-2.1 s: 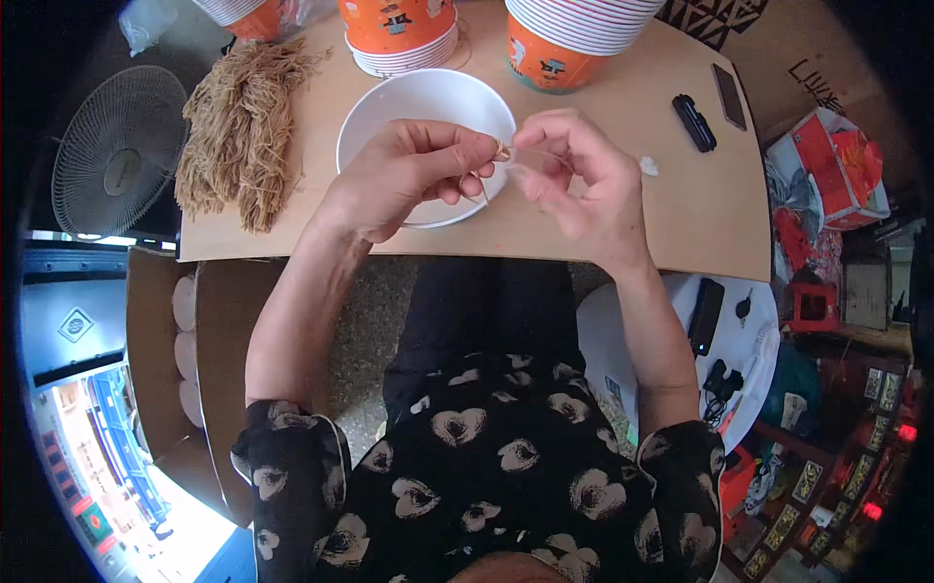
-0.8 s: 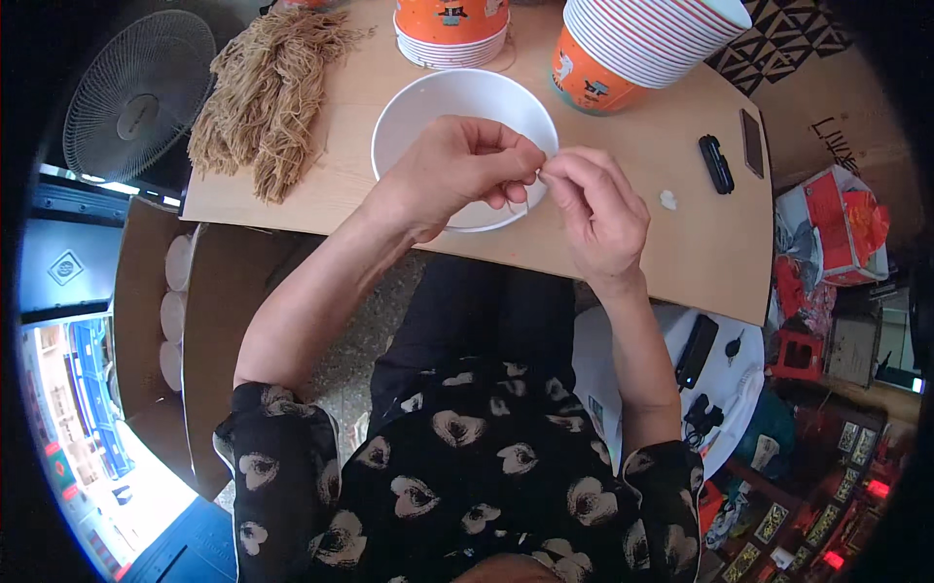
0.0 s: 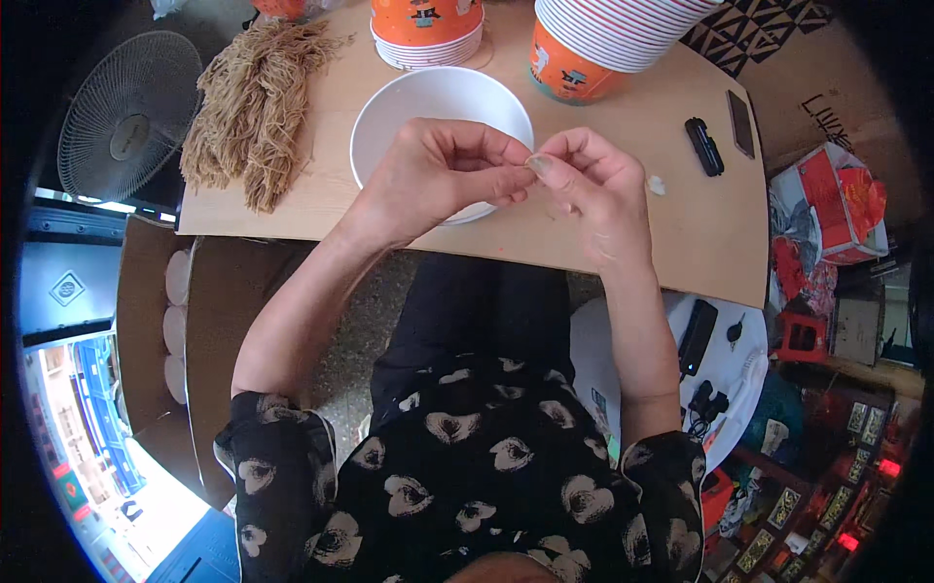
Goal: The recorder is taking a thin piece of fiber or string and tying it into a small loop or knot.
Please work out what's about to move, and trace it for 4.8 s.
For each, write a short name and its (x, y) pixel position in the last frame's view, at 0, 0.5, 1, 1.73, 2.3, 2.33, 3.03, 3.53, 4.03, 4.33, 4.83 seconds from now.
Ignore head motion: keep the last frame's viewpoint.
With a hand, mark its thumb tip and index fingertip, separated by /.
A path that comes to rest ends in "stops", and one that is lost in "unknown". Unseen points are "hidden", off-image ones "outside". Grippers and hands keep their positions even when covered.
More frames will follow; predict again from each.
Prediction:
left hand: (521, 171)/(526, 163) (512, 166)/(522, 162) (518, 171)/(525, 169) (514, 177)/(520, 166) (512, 180)/(514, 168) (513, 180)/(515, 168) (513, 183)/(515, 171) (518, 185)/(517, 172) (515, 174)/(519, 170) (514, 177)/(518, 170) (517, 182)/(521, 182)
right hand: (541, 161)/(541, 155) (552, 159)/(539, 155) (543, 168)/(541, 164) (546, 176)/(536, 161) (535, 179)/(531, 165) (535, 178)/(530, 165) (546, 171)/(536, 163) (547, 170)/(535, 163) (550, 166)/(539, 165) (554, 165)/(542, 167) (561, 162)/(552, 161)

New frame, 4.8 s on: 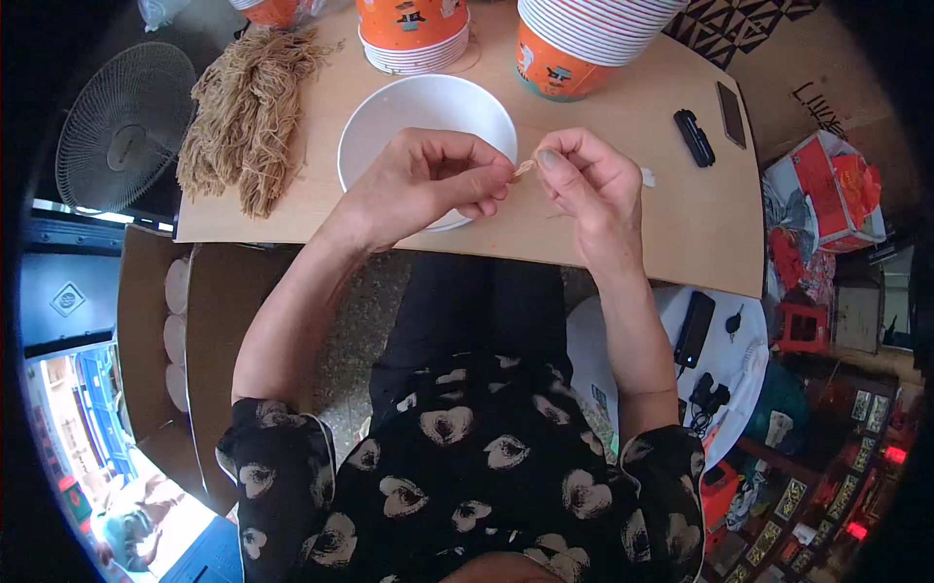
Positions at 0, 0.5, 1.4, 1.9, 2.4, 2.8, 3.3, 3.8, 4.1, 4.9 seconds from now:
left hand: (503, 177)/(508, 177) (506, 192)/(506, 186) (487, 179)/(479, 180) (493, 185)/(489, 181) (518, 157)/(526, 164) (504, 159)/(509, 167) (498, 162)/(504, 168) (502, 171)/(510, 174) (502, 175)/(508, 177) (516, 160)/(521, 163)

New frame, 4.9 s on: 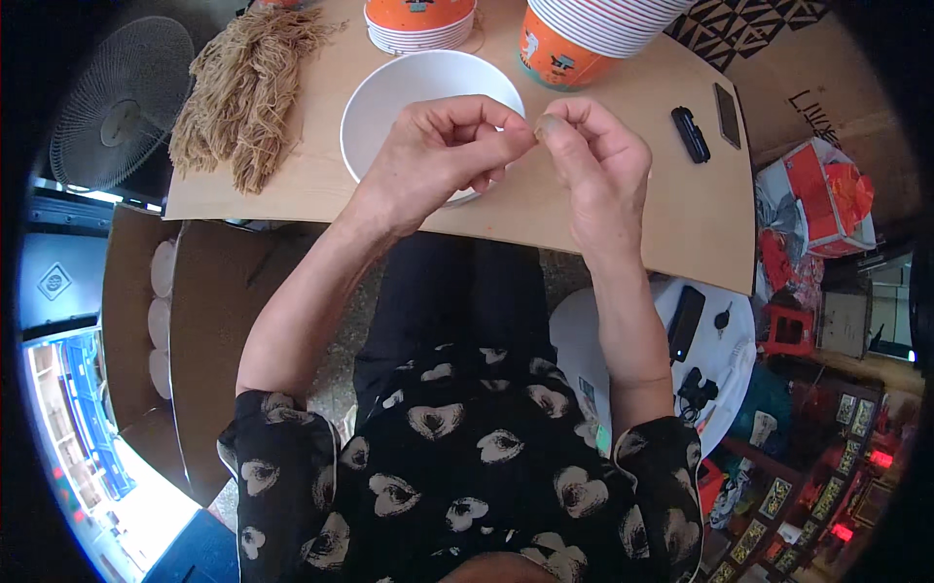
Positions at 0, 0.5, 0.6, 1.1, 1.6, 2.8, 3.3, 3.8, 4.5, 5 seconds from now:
thin tan string: (534, 136) (542, 144) (551, 143) (556, 143) (544, 148) (550, 143) (544, 139) (536, 148) (537, 161) (537, 162)
left hand: (521, 138)/(526, 143) (526, 143)/(537, 149) (534, 147)/(539, 152) (535, 147)/(538, 151) (522, 146)/(538, 147) (532, 149)/(537, 154) (528, 141)/(537, 142) (530, 158)/(534, 159) (529, 163)/(525, 153) (526, 155)/(534, 156)
right hand: (546, 124)/(540, 125) (561, 138)/(553, 136) (561, 137)/(554, 135) (577, 140)/(560, 137) (570, 139)/(563, 140) (573, 133)/(569, 123) (549, 152)/(562, 144) (547, 155)/(560, 149) (547, 159)/(559, 155) (551, 161)/(567, 153)

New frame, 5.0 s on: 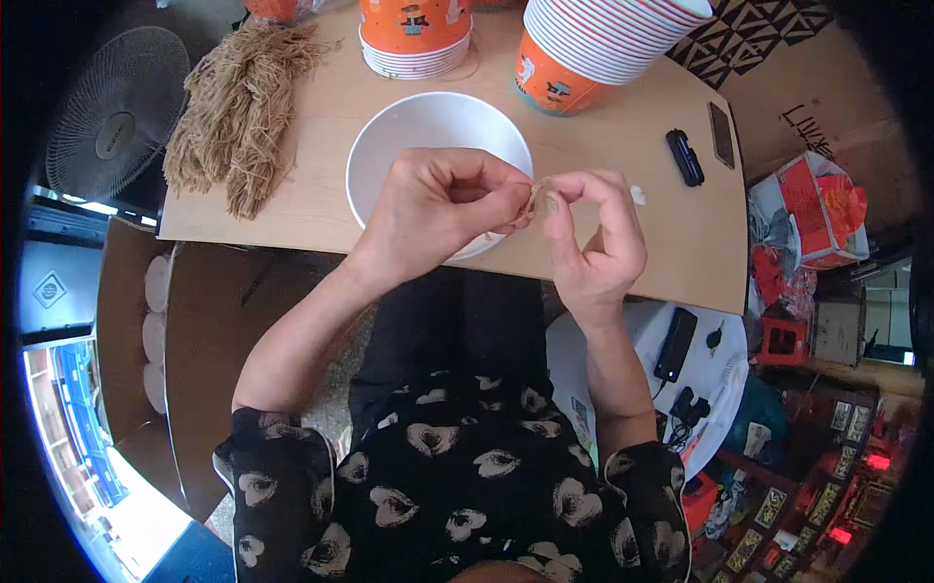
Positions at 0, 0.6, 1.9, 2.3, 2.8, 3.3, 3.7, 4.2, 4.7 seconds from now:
left hand: (520, 193)/(528, 193) (520, 206)/(521, 194) (517, 212)/(510, 211) (517, 213)/(515, 211) (515, 211)/(513, 206) (510, 207)/(506, 208) (517, 211)/(511, 209) stops
right hand: (546, 198)/(562, 191) (543, 204)/(556, 202) (542, 212)/(552, 208) (539, 214)/(552, 213) (541, 210)/(552, 202) (546, 213)/(560, 204) (549, 212)/(564, 207) (541, 218)/(552, 211) (548, 219)/(556, 211)

